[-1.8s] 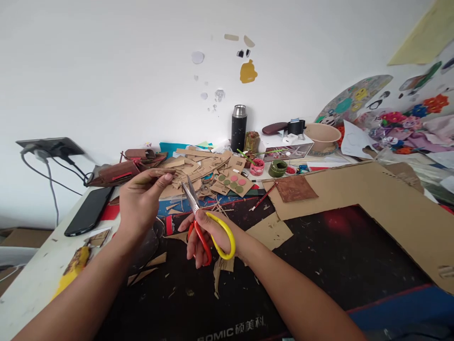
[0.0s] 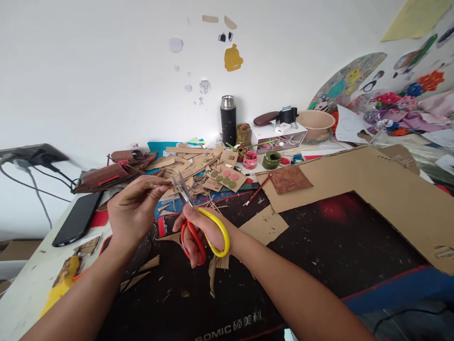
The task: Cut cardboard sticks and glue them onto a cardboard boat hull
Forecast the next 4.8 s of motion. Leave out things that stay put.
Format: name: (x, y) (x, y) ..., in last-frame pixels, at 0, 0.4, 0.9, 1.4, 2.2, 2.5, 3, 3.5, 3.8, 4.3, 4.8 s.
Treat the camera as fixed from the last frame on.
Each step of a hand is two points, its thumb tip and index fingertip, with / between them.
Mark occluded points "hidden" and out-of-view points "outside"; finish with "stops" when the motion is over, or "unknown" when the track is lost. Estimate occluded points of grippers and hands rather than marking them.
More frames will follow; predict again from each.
scissors with red and yellow handles: (193, 211) (194, 212) (193, 218) (208, 200) (208, 198) (211, 197) (227, 186) (223, 192) (221, 191) stops
thin cardboard stick: (174, 184) (175, 185) (171, 185) (190, 190) (186, 195) (190, 194) (184, 201) (182, 202) (187, 221) (200, 235) (188, 204)
left hand: (167, 184)/(171, 188) (169, 183)/(171, 187) (165, 183)/(169, 187) (185, 191)/(186, 192) (191, 198)/(191, 199) (191, 196)/(191, 195) (188, 194)/(182, 193) (183, 191)/(177, 192) (187, 225)/(188, 226) (190, 237)/(198, 242) (188, 221)/(188, 224)
right hand: (183, 200)/(175, 229) (182, 200)/(178, 231) (173, 211)/(182, 237) (193, 192)/(192, 206) (186, 200)/(195, 204) (190, 196)/(199, 200) (206, 185)/(216, 190) (201, 195)/(212, 195) (199, 192)/(207, 194) stops

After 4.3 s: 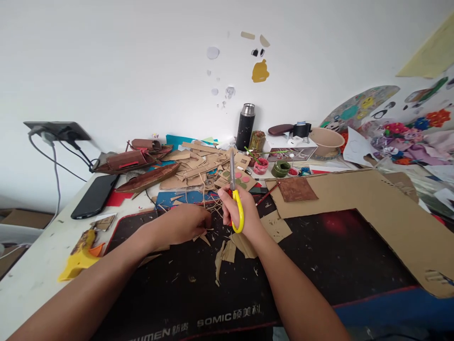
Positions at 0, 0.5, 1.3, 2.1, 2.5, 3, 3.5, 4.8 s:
scissors with red and yellow handles: (233, 191) (233, 192) (234, 191) (234, 192) (233, 191) (226, 196) stops
thin cardboard stick: (209, 228) (204, 197) (201, 188) hidden hidden hidden hidden hidden
thin cardboard stick: hidden hidden hidden (201, 188) (198, 192) (208, 190) (211, 189) (207, 193)
left hand: (200, 228)/(207, 234) (202, 213)/(201, 215) (194, 196)/(199, 196) (200, 187)/(197, 189) (199, 181)/(192, 186) (212, 190)/(205, 195) (214, 191)/(207, 196) (207, 183)/(203, 189)
right hand: (217, 188)/(221, 193) (216, 189)/(220, 194) (217, 187)/(221, 193) (215, 188)/(221, 194) (215, 188)/(220, 195) (205, 196)/(211, 201) (206, 196)/(211, 203) (203, 198)/(211, 204)

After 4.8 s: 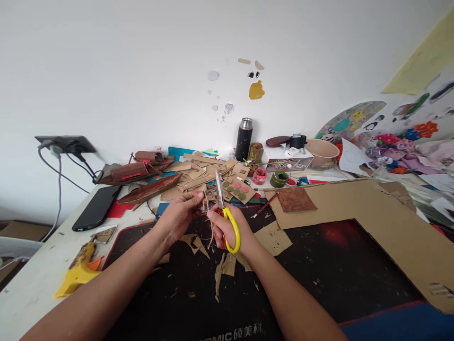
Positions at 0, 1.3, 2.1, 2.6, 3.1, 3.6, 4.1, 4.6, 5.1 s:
scissors with red and yellow handles: (223, 209) (222, 210) (208, 225) (204, 229) (202, 227) (205, 221) stops
thin cardboard stick: (207, 204) (206, 205) (176, 177) (178, 178) (183, 182) (194, 186) (196, 188) stops
left hand: (208, 194)/(204, 200) (207, 193)/(201, 199) (176, 172)/(171, 174) (176, 170)/(168, 171) (180, 173)/(171, 173) (196, 184)/(186, 182) (198, 186)/(188, 183) (200, 188)/(190, 186) (201, 189)/(191, 186)
right hand: (204, 209)/(211, 215) (203, 209)/(210, 216) (206, 224)/(188, 231) (209, 240)/(180, 241) (206, 217)/(178, 243) (206, 209)/(178, 238) (206, 209)/(180, 236) stops

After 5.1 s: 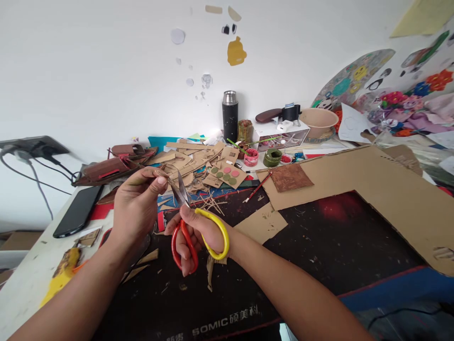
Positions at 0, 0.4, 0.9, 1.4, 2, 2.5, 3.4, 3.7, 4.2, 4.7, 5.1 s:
scissors with red and yellow handles: (187, 210) (188, 210) (190, 211) (192, 213) (224, 186) (231, 182) (228, 185) (225, 187) (223, 189) (220, 190) (216, 193)
thin cardboard stick: (170, 180) (171, 180) (172, 180) (172, 181) (188, 194) (204, 197) hidden hidden hidden hidden hidden
thin cardboard stick: hidden hidden hidden hidden hidden hidden hidden hidden (194, 195) (187, 194) (191, 207)
left hand: (171, 179)/(162, 177) (173, 180)/(163, 178) (174, 180)/(165, 179) (173, 180)/(165, 178) (191, 190)/(186, 193) (204, 197)/(201, 204) (180, 181)/(181, 182) (175, 196)/(174, 197) (192, 195)/(191, 195) (185, 190)/(182, 195) (193, 202)/(187, 207)
right hand: (180, 202)/(162, 235) (178, 201)/(166, 234) (178, 203)/(169, 233) (176, 202)/(177, 233) (216, 169)/(207, 193) (227, 164)/(218, 186) (220, 171)/(213, 190) (215, 174)/(211, 192) (212, 175)/(208, 194) (205, 182)/(204, 195) (200, 186)/(201, 197)

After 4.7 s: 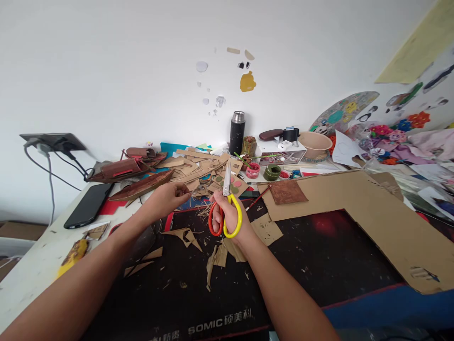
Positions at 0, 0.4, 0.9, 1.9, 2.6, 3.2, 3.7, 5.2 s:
scissors with red and yellow handles: (226, 197) (222, 199) (219, 200) (214, 205) stops
thin cardboard stick: (193, 198) (199, 210) (204, 212) (199, 213) (197, 215) (195, 212) (197, 206) (197, 209)
left hand: (192, 194)/(188, 199) (201, 206)/(194, 210) (210, 213)/(205, 214) (205, 204)/(197, 210) (206, 208)/(198, 210) (201, 207)/(196, 209) (199, 204)/(194, 206) (202, 207)/(195, 207)
right hand: (214, 188)/(210, 201) (209, 191)/(207, 202) (202, 199)/(207, 207) (194, 208)/(205, 218) (190, 212)/(200, 221) (193, 209)/(200, 219) (195, 207)/(198, 217) (191, 209)/(201, 217)

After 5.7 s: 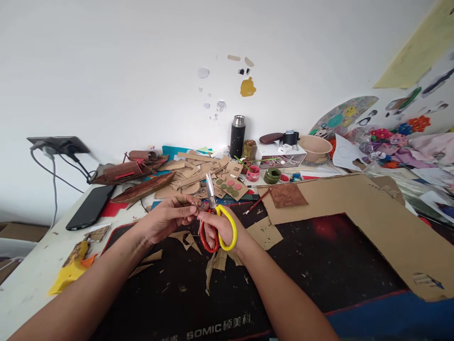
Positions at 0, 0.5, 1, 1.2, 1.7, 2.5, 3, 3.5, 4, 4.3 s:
scissors with red and yellow handles: (214, 208) (213, 209) (215, 207) (218, 206) (214, 209) (213, 209) (215, 208) (212, 211) (200, 227) (202, 231)
thin cardboard stick: (198, 212) (197, 211) (198, 212) (198, 219) (201, 210) (199, 209) (190, 198) (177, 184) (171, 175) (172, 176)
left hand: (199, 209)/(198, 205) (198, 208)/(195, 206) (199, 205)/(193, 206) (201, 208)/(194, 209) (205, 206)/(197, 210) (201, 206)/(194, 209) (189, 188)/(183, 192) (173, 175)/(167, 180) (164, 170)/(159, 175) (165, 170)/(159, 175)
right hand: (194, 212)/(206, 228) (194, 214)/(209, 231) (200, 204)/(204, 219) (201, 203)/(204, 213) (193, 211)/(205, 226) (194, 213)/(203, 228) (198, 209)/(199, 217) (204, 203)/(190, 219) (194, 239)/(176, 233) (197, 253)/(176, 236)

